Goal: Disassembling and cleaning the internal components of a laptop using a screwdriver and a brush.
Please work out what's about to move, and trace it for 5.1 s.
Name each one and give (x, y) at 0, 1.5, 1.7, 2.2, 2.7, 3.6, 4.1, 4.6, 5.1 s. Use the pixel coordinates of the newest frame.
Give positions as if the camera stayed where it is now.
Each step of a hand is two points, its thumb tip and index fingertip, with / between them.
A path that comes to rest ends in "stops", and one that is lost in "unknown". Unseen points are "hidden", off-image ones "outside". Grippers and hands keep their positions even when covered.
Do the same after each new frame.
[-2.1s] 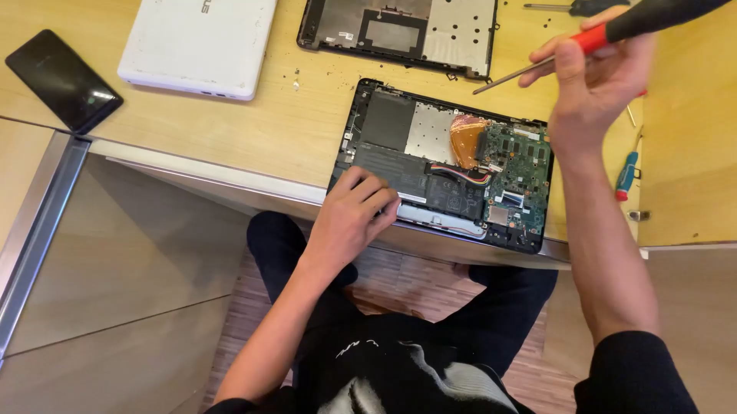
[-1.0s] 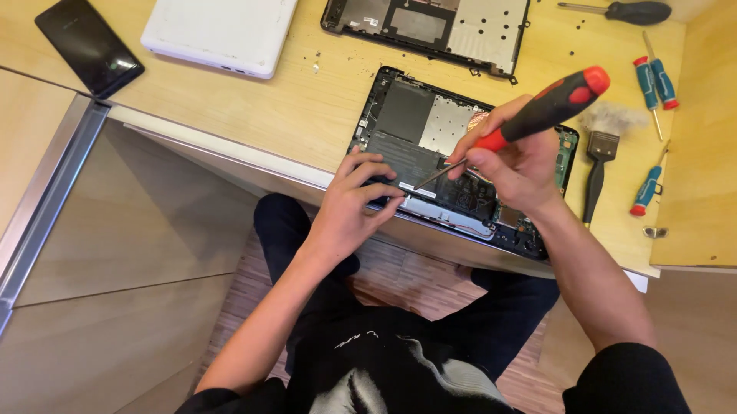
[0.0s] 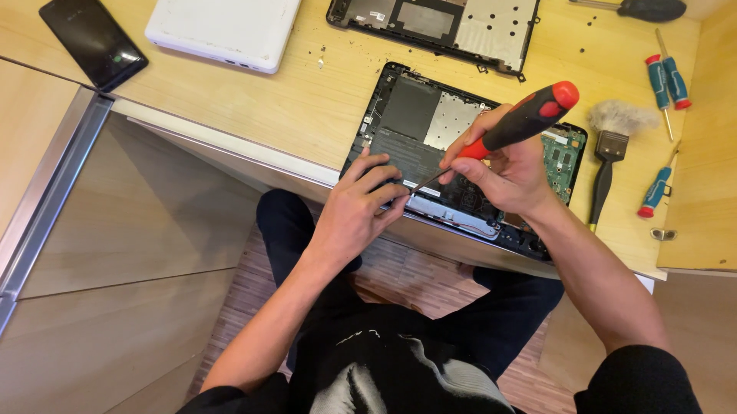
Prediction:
red and black screwdriver: (501, 135) (450, 134) (454, 145) (457, 137) (441, 127) (441, 138) (435, 143) (548, 59) outside
left hand: (408, 194)/(405, 192) (423, 187)/(413, 179) (420, 187)/(419, 190) (417, 181)/(419, 185) (418, 182)/(420, 187) (423, 183)/(423, 180) (415, 184)/(421, 177) (387, 193)/(400, 167) (400, 210)/(406, 198)
right hand: (452, 163)/(468, 145) (404, 184)/(419, 174) (417, 186)/(411, 173) (419, 179)/(406, 175) (409, 187)/(406, 179) (489, 141)/(444, 156) (419, 161)/(484, 141) unknown

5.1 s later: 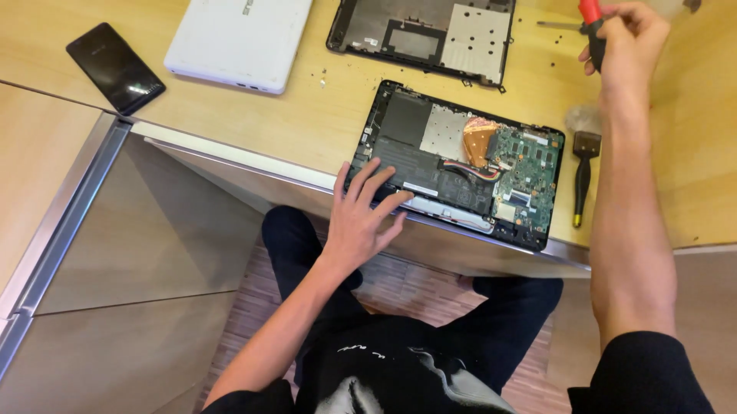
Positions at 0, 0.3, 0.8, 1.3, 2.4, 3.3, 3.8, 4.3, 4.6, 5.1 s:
red and black screwdriver: (592, 16) (584, 38) (568, 42) (563, 44) (549, 48) (548, 50) (550, 51) stops
left hand: (404, 210)/(409, 196) (403, 206)/(410, 193) (306, 70)/(314, 61) (306, 73)/(305, 77) (315, 78)/(317, 84) (366, 71)/(363, 70) (430, 98)/(425, 97) (431, 94)/(428, 97) (430, 97)/(427, 98) (427, 98)/(423, 105)
right hand: (605, 31)/(603, 22) (584, 33)/(588, 29) (579, 54)/(577, 39) (571, 60)/(574, 41) (559, 63)/(559, 46) (557, 66)/(560, 48) (560, 65)/(563, 47) stops

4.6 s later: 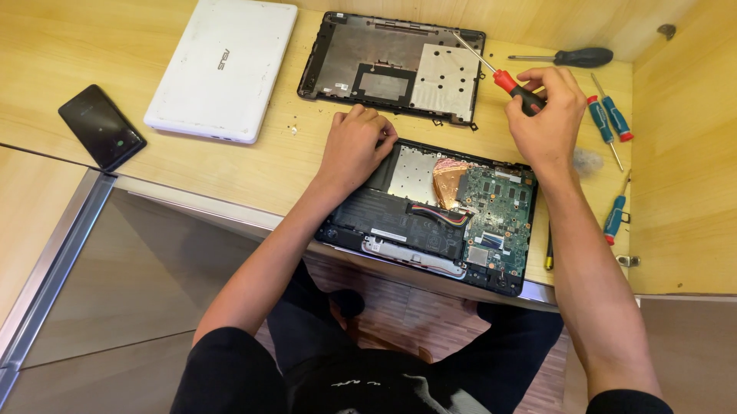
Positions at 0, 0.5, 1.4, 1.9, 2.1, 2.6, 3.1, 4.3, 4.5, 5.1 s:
red and black screwdriver: (510, 85) (509, 86) (505, 87) (503, 86) (500, 91) (454, 73) (440, 80) (415, 58) (414, 60) (407, 69)
left hand: (392, 136)/(390, 137) (389, 138)/(387, 144) (391, 146)/(393, 147) (389, 146)/(388, 149) (387, 145)/(389, 146) (390, 138)/(397, 139) (390, 136)/(396, 139) (388, 134)/(395, 138) (391, 133)/(397, 131) (395, 128)/(406, 126)
right hand: (522, 98)/(519, 82) (520, 99)/(519, 82) (518, 99)/(515, 87) (516, 98)/(511, 87) (513, 94)/(519, 81) (453, 42)/(478, 35) (425, 53)/(452, 52) (392, 48)/(421, 31) (388, 64)/(414, 37) (399, 100)/(398, 87)

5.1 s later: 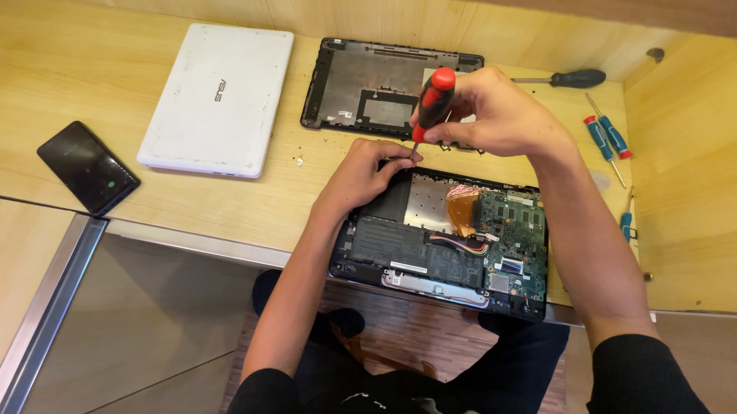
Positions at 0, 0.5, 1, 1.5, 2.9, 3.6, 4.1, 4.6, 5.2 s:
red and black screwdriver: (431, 108) (416, 93) (434, 108) (436, 106) (442, 104) (418, 93) (421, 97) (424, 113) (487, 107)
left hand: (412, 161)/(422, 158) (412, 154)/(421, 157) (421, 161)/(418, 151) (418, 167)/(409, 155) (422, 158)/(416, 149) (415, 155)/(412, 154) (413, 154)/(418, 157) (417, 164)/(412, 159) (399, 150)/(402, 128)
right hand: (423, 139)/(421, 126) (426, 139)/(409, 100) (401, 147)/(425, 123) (398, 145)/(428, 123) (397, 127)/(442, 124) (394, 134)/(415, 116) (398, 143)/(399, 132) (405, 153)/(403, 144) (422, 132)/(436, 133)

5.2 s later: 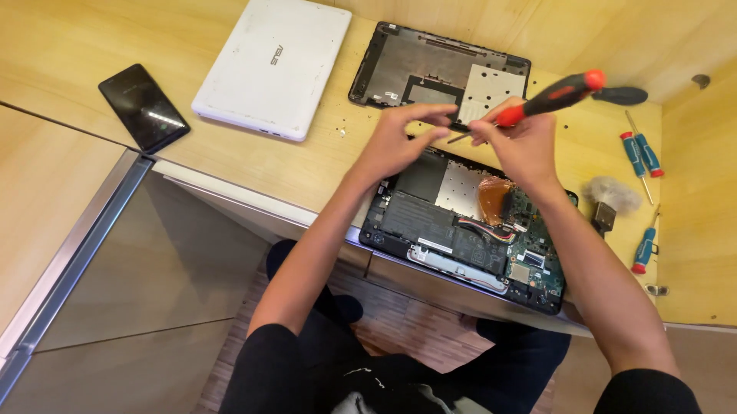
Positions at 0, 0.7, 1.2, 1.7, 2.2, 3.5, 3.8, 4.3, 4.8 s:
red and black screwdriver: (534, 106) (532, 129) (537, 125) (723, 110) (648, 149) (620, 161) (620, 160) (620, 161) (521, 136)
left hand: (444, 135)/(451, 114) (329, 136)/(329, 134) (352, 182)/(354, 182) (358, 170)/(357, 173) (340, 142)/(339, 140) (382, 162)/(379, 167) (391, 193)/(390, 196) (385, 202)/(391, 196) (385, 200)/(388, 196)
right hand: (467, 122)/(481, 125) (484, 115)/(495, 120) (492, 112)/(500, 122) (639, 90)/(649, 99) (604, 121)/(610, 131) (584, 127)/(589, 140) (584, 126)/(591, 140) (584, 128)/(590, 140) (447, 160)/(461, 168)

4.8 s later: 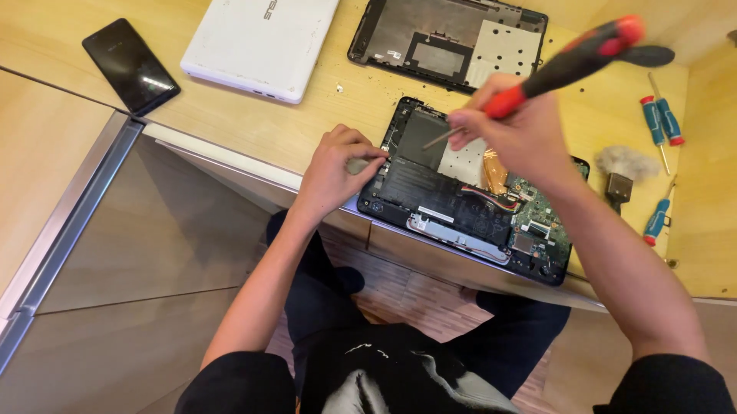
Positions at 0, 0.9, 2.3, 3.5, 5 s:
red and black screwdriver: (536, 85) (439, 93) (411, 90) (424, 99) (734, 64)
left hand: (386, 161)/(389, 157) (384, 167)/(380, 166) (396, 159)/(389, 151) (400, 154)/(402, 147) (329, 112)/(338, 104)
right hand: (452, 114)/(467, 123) (391, 128)/(406, 137) (377, 140)/(398, 139) (409, 132)/(384, 71) (692, 55)/(723, 55)

